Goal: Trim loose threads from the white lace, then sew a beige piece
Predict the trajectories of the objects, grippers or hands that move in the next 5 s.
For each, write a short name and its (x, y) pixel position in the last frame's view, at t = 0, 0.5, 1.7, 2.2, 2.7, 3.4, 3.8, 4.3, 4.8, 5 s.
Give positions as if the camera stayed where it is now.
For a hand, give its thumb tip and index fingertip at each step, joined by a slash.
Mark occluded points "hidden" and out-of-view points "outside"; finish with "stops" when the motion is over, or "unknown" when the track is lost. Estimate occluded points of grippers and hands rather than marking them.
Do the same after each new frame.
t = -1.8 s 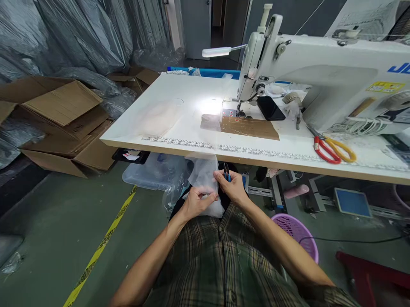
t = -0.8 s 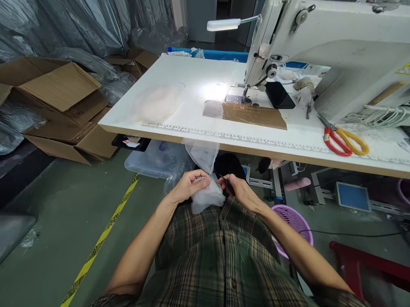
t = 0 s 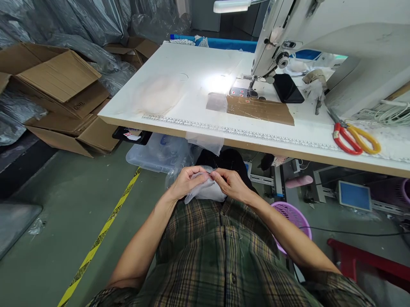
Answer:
sheer white lace pieces: (206, 188) (207, 186) (209, 185) (207, 177) (208, 178) (208, 179) (210, 173) (209, 186) stops
blue-handled thread snips: (214, 173) (222, 177) (225, 164) (219, 167) (216, 166) (217, 165) (234, 158) (230, 192) (216, 171) (213, 170)
left hand: (210, 178)/(208, 180) (213, 177)/(210, 182) (214, 163)/(212, 153) (216, 158)/(211, 158) (216, 158)/(211, 158) (215, 158)/(211, 157) (220, 170)/(216, 169) (217, 178)/(222, 169) (211, 176)/(212, 177) (210, 175)/(212, 178)
right hand: (212, 174)/(214, 185) (225, 172)/(216, 184) (228, 162)/(224, 170) (222, 168)/(222, 177) (216, 168)/(218, 177) (217, 167)/(217, 176) (222, 159)/(222, 154) (218, 195)/(217, 197) (218, 170)/(218, 183) (212, 171)/(217, 183)

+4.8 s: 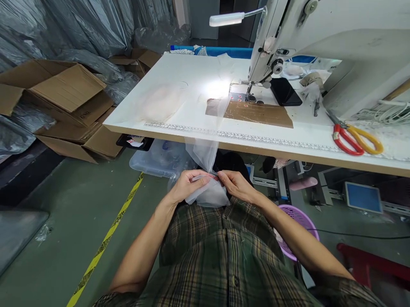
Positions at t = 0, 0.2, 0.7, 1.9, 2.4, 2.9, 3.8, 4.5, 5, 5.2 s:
sheer white lace pieces: (208, 189) (207, 190) (207, 191) (212, 186) (206, 184) (206, 189) (206, 191) (215, 176) (210, 193) (210, 198)
blue-handled thread snips: (217, 175) (213, 174) (213, 174) (223, 156) (227, 199) (210, 171) (219, 179) (229, 165) (228, 208) (231, 209)
left hand: (212, 180)/(213, 181) (211, 179)/(212, 182) (209, 180)/(211, 184) (218, 192)/(218, 179) (212, 173)/(212, 156) (207, 176)/(206, 178) (211, 177)/(211, 179) (222, 187)/(220, 192) (210, 168)/(215, 161) (216, 183)/(217, 183)
right hand: (218, 174)/(219, 187) (212, 175)/(218, 186) (212, 173)/(214, 185) (211, 158)/(210, 159) (216, 203)/(219, 208) (212, 170)/(210, 180) (210, 187)/(216, 188) (216, 172)/(222, 171) (221, 210)/(208, 208) (224, 215)/(212, 214)

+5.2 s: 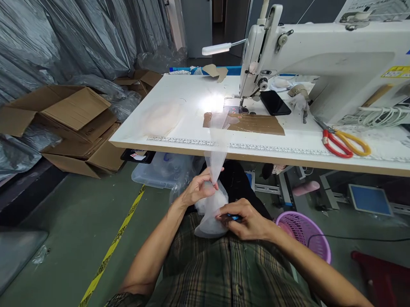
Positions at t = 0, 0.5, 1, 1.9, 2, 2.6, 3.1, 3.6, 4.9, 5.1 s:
sheer white lace pieces: (211, 207) (210, 208) (207, 204) (209, 205) (211, 202) (218, 199) (212, 200) (212, 200) (207, 201) (207, 201)
blue-handled thread snips: (232, 217) (222, 191) (213, 183) (224, 198) (226, 197) (226, 180) (228, 195) (219, 185) (214, 188) (223, 196)
beige fabric piece: (216, 72) (214, 74) (214, 74) (214, 74) (214, 74) (216, 76) (215, 81) (212, 85) stops
left hand: (216, 192)/(217, 192) (211, 197)/(211, 195) (209, 196)/(210, 198) (211, 190)/(212, 189) (211, 188)/(209, 179) (220, 198)/(221, 204) (216, 189)/(221, 188) (215, 191)/(214, 193) (210, 192)/(207, 195) (213, 192)/(212, 194)
right hand: (225, 223)/(213, 222) (223, 188)/(217, 199) (212, 186)/(213, 197) (214, 206)/(218, 201) (219, 203)/(222, 198) (215, 183)/(217, 180) (217, 197)/(214, 200) (221, 184)/(221, 197) (213, 189)/(217, 199) (214, 201)/(218, 203)

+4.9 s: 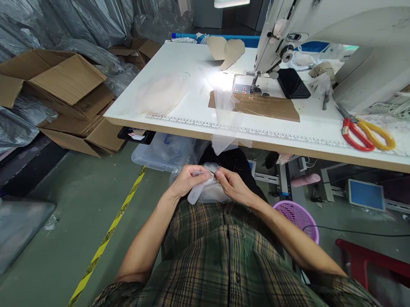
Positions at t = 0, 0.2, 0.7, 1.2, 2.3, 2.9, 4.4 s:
sheer white lace pieces: (208, 187) (208, 186) (210, 182) (210, 183) (213, 178) stops
blue-handled thread snips: (216, 174) (224, 182) (235, 176) (224, 166) (253, 168) (250, 193) (253, 166)
left hand: (211, 177)/(208, 180) (214, 178)/(213, 180) (216, 151)/(215, 150) (202, 172)/(204, 171) (216, 166)/(212, 166) (214, 156)/(212, 156) (219, 160)/(216, 159)
right hand: (215, 175)/(218, 185) (214, 187)/(219, 189) (226, 176)/(225, 176) (209, 166)/(208, 169) (237, 166)/(232, 164) (234, 194)/(229, 200) (244, 167)/(242, 171)

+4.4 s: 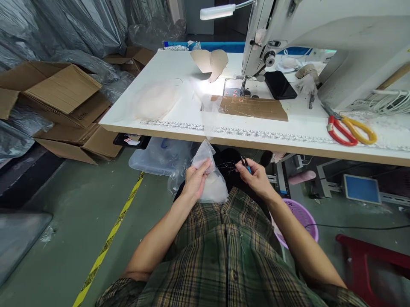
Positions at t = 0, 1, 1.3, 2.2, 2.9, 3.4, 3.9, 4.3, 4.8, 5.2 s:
sheer white lace pieces: (210, 177) (207, 188) (207, 185) (203, 188) (211, 188) (206, 176) (204, 179) (206, 180) (202, 181) (202, 183)
blue-handled thread snips: (246, 165) (228, 186) (220, 175) (209, 171) (237, 166) (232, 156) (224, 167) (220, 161) (202, 158) (202, 161)
beige fabric piece: (210, 63) (203, 71) (204, 72) (204, 72) (204, 72) (203, 76) (201, 84) (200, 88) stops
left hand: (212, 161)/(210, 160) (216, 178)/(217, 175) (209, 176)/(209, 175) (206, 176)/(205, 180) (218, 159)/(207, 147) (200, 157)/(195, 152) (193, 156)/(204, 146) (205, 164)/(204, 165) (199, 163)/(202, 167) (199, 165)/(199, 171)
right hand: (237, 166)/(236, 170) (217, 190)/(216, 194) (220, 174)/(217, 185) (207, 173)/(215, 183) (229, 166)/(227, 169) (226, 153)/(217, 155) (210, 170)/(210, 174) (218, 156)/(213, 169) (202, 157)/(206, 169) (200, 161)/(209, 172)

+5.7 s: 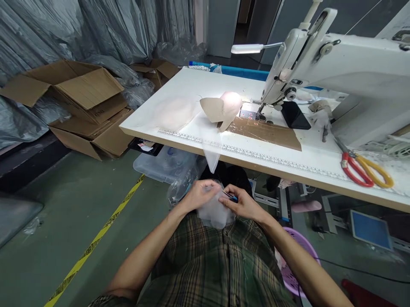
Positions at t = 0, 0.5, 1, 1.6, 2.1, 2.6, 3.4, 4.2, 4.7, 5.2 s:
sheer white lace pieces: (215, 207) (214, 199) (210, 196) (210, 196) (209, 195) (209, 196) (216, 202) (145, 157) (170, 111) (184, 96)
blue-handled thread snips: (230, 196) (225, 166) (232, 201) (211, 168) (208, 170) (213, 173) (239, 198) (243, 193) (241, 194) (285, 143)
beige fabric piece: (222, 109) (222, 109) (213, 131) stops
left hand: (220, 191)/(222, 191) (206, 170)/(212, 166) (214, 172)/(216, 165) (208, 173)/(205, 173) (206, 172)/(205, 172) (206, 171)/(204, 171) (214, 200)/(200, 186) (148, 146)/(135, 146) (177, 101)/(171, 94) (205, 153)/(218, 134)
right hand: (219, 200)/(223, 199) (211, 167)/(211, 170) (219, 203)/(223, 209) (214, 168)/(211, 180) (211, 168)/(210, 181) (214, 170)/(209, 181) (230, 199)/(231, 199) (236, 192)/(236, 199) (236, 193)/(232, 195) (280, 150)/(282, 137)

